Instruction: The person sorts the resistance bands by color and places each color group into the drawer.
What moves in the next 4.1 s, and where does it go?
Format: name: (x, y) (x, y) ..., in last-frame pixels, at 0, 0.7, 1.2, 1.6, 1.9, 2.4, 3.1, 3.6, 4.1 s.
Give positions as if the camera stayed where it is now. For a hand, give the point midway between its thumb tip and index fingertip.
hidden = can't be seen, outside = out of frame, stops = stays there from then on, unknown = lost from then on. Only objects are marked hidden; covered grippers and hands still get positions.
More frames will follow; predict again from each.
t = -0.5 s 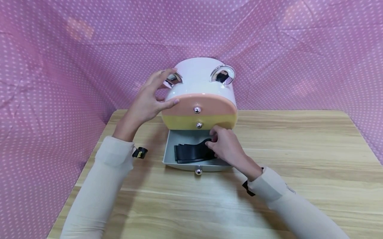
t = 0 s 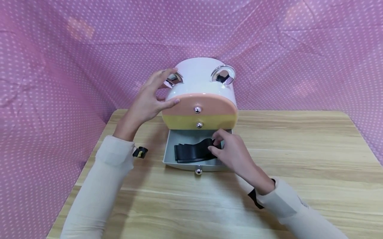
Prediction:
grey-green drawer with silver knob: (199, 153) (199, 153) (199, 153) (199, 153) (199, 152) (200, 148) (200, 142) (198, 136) hidden
black resistance bands: (197, 151) (198, 151) (198, 151) (198, 151) (198, 151) (199, 146) (199, 137) hidden hidden
right hand: (208, 143) (203, 161) (196, 175) (193, 175) (192, 174) (194, 168) (194, 153) (194, 142) unknown

